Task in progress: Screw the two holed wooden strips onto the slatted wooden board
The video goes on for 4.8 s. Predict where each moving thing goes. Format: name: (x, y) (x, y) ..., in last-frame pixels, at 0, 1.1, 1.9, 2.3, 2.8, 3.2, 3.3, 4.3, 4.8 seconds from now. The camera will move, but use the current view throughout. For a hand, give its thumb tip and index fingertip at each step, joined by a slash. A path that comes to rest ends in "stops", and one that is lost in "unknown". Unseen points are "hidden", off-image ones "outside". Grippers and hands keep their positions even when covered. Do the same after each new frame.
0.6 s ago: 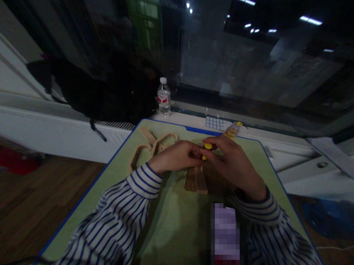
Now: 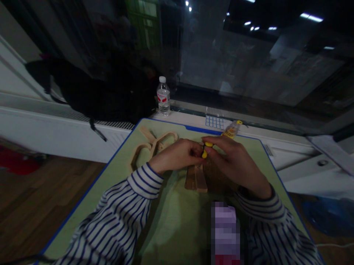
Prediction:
right hand: (208, 150)/(201, 141) (208, 152)/(200, 140) (202, 152)/(203, 139) (208, 152)/(199, 142) (200, 152)/(201, 144) (204, 152)/(200, 137) (205, 153)/(199, 138) (202, 154)/(200, 139) (206, 152)/(199, 141)

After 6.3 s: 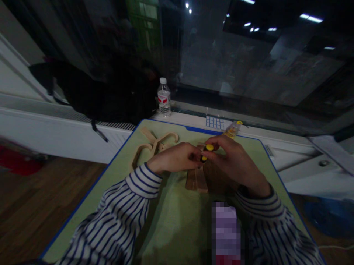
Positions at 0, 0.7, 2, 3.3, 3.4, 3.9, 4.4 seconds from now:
left hand: (199, 165)/(201, 166) (204, 164)/(200, 163) (203, 163)/(200, 165) (206, 194)/(199, 178) stops
right hand: (204, 154)/(205, 147) (211, 155)/(201, 147) (210, 156)/(202, 142) (211, 151)/(201, 143) (210, 152)/(201, 143) (210, 152)/(201, 142) (208, 154)/(199, 144)

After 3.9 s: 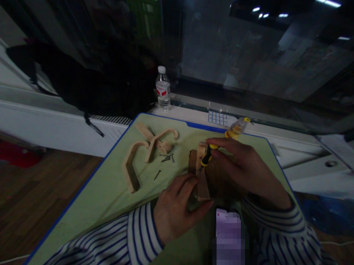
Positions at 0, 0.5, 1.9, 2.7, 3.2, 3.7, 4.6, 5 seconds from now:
left hand: (208, 201)/(201, 181) (206, 202)/(202, 183) (201, 203)/(202, 183) (203, 204)/(203, 182) (203, 204)/(203, 182) stops
right hand: (216, 154)/(205, 143) (212, 157)/(203, 145) (210, 157)/(208, 148) (214, 159)/(205, 147) (211, 163)/(207, 151) (209, 162)/(205, 149) (208, 164)/(207, 151) (212, 164)/(207, 151)

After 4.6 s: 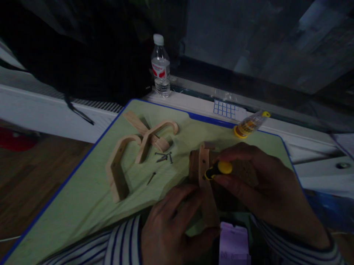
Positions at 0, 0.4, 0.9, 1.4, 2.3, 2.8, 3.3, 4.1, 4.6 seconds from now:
yellow and black screwdriver: (217, 169) (220, 170) (223, 184) (219, 176) (219, 175) (216, 170) (216, 168) stops
right hand: (218, 181)/(219, 163) (224, 180)/(218, 162) (231, 201)/(219, 182) (225, 190)/(211, 169) (219, 189)/(206, 166) (223, 180)/(207, 156) (216, 180)/(207, 159) (226, 173)/(208, 152) (226, 173)/(209, 152)

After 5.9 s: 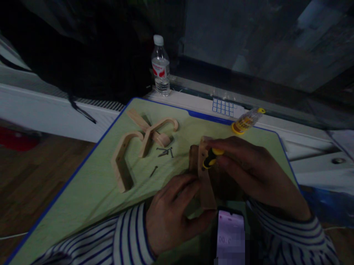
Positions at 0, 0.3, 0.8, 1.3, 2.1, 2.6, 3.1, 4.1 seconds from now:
yellow and black screwdriver: (211, 157) (212, 157) (211, 158) (213, 157) (216, 159) (218, 156) (217, 158) (219, 161)
left hand: (208, 208)/(205, 185) (209, 208)/(206, 185) (209, 208)/(206, 185) (209, 208)/(206, 185) (202, 175)/(200, 160) (218, 166)/(206, 159) (214, 170)/(206, 159) (212, 169)/(207, 163)
right hand: (220, 163)/(206, 146) (216, 165)/(207, 147) (214, 166)/(206, 150) (217, 165)/(211, 150) (218, 163)/(218, 151) (220, 165)/(213, 147) (223, 161)/(214, 153) (225, 164)/(209, 153)

